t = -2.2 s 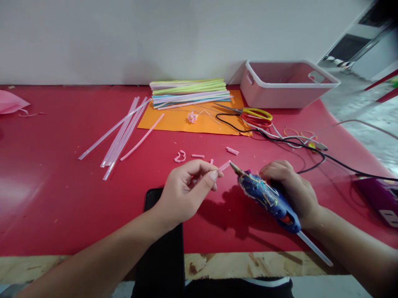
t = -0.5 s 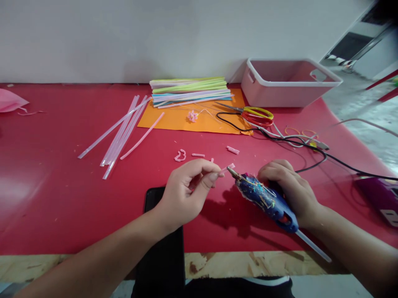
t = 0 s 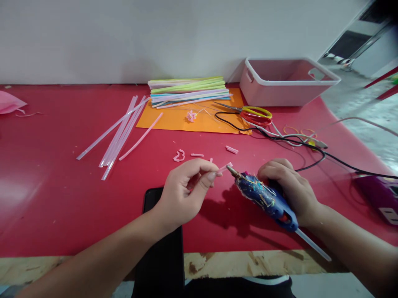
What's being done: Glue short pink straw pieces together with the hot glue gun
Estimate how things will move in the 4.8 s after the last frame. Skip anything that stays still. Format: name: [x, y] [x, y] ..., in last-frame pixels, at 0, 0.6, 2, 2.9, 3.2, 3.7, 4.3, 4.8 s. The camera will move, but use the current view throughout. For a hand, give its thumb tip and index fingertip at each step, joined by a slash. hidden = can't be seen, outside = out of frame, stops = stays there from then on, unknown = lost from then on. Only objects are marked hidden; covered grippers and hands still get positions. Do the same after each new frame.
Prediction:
blue hot glue gun: [267, 199] [267, 198] [266, 195] [249, 187] stops
short pink straw piece: [225, 168] [223, 168] [223, 166] [237, 188] [231, 184] [229, 188] stops
left hand: [216, 174]/[220, 177] [216, 173]/[219, 178] [214, 172]/[219, 178] [222, 190]/[228, 192] [219, 187]/[226, 191] [225, 192]/[226, 201] [224, 194]/[221, 205] [223, 194]/[220, 206]
right hand: [259, 194]/[257, 185] [258, 193]/[260, 185] [260, 189]/[259, 183] [249, 191]/[244, 180] [233, 187]/[232, 184] [234, 187]/[234, 187] [238, 186]/[244, 195] [238, 185]/[239, 190]

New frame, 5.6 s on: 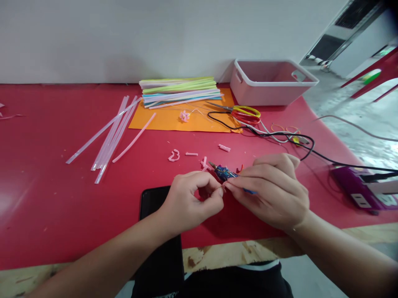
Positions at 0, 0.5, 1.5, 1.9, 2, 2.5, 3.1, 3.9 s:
blue hot glue gun: [231, 176] [231, 176] [231, 176] [231, 176] [245, 188] hidden hidden hidden
short pink straw piece: [224, 185] [222, 183] [221, 183] [210, 159] [213, 149] hidden hidden hidden
left hand: [217, 192]/[217, 202] [214, 191]/[214, 202] [214, 194]/[212, 204] [208, 166]/[207, 177] [210, 157]/[209, 168] unknown
right hand: [230, 183]/[231, 187] [230, 182]/[231, 185] [226, 183]/[228, 186] [260, 182]/[235, 172] [266, 182]/[239, 176] unknown

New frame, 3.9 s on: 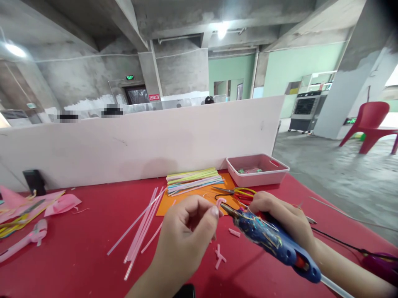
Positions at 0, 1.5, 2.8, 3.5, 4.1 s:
blue hot glue gun: [275, 242] [285, 245] [280, 243] [275, 242] [286, 199]
short pink straw piece: [220, 201] [221, 204] [222, 206] [222, 206] [238, 212]
left hand: [215, 209]/[217, 224] [215, 211]/[219, 225] [215, 211]/[212, 228] [217, 214]/[215, 230] [229, 217]/[229, 226]
right hand: [252, 215]/[250, 218] [262, 213]/[259, 218] [258, 213]/[256, 217] [256, 213]/[253, 218] [251, 206]/[255, 204]

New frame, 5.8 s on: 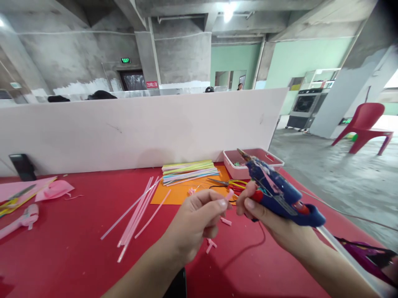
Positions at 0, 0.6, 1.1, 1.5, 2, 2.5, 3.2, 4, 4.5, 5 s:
blue hot glue gun: hidden [284, 226] [284, 223] [286, 224] [289, 224] [291, 223] [291, 218] [290, 230] [288, 236] [294, 227]
short pink straw piece: [229, 195] [227, 192] [228, 190] [228, 193] [229, 195] [230, 197] [229, 202] [223, 194] [228, 195] [234, 204]
left hand: [229, 203]/[221, 209] [221, 199]/[225, 207] [222, 198]/[226, 203] [218, 199]/[226, 203] [219, 201]/[226, 207] [221, 204]/[226, 210] [225, 204]/[226, 215] [218, 202]/[219, 214] [222, 206]/[223, 215] [226, 212]/[233, 216]

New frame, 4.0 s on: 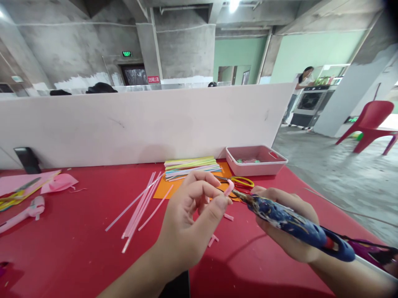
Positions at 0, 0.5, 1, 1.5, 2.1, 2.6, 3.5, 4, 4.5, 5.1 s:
blue hot glue gun: [296, 225] [294, 230] [301, 222] [299, 228] [301, 221] [301, 227] [298, 238] [297, 237] [299, 235] [300, 231]
short pink straw piece: [230, 188] [235, 189] [242, 198] [239, 192] [241, 199] [236, 198] [237, 193] [240, 195] [238, 194] [235, 197]
left hand: [225, 196]/[226, 208] [229, 199]/[229, 209] [233, 205]/[240, 210] [232, 198]/[236, 214] [234, 201]/[234, 216] [230, 199]/[233, 212] [229, 198]/[232, 208] [230, 201]/[233, 210] [229, 199]/[233, 212] [228, 200]/[233, 214]
right hand: [255, 216]/[262, 220] [254, 218]/[261, 218] [257, 213]/[263, 218] [255, 219]/[268, 227] [256, 213]/[265, 220] [257, 217]/[269, 226] [257, 216]/[265, 221] stops

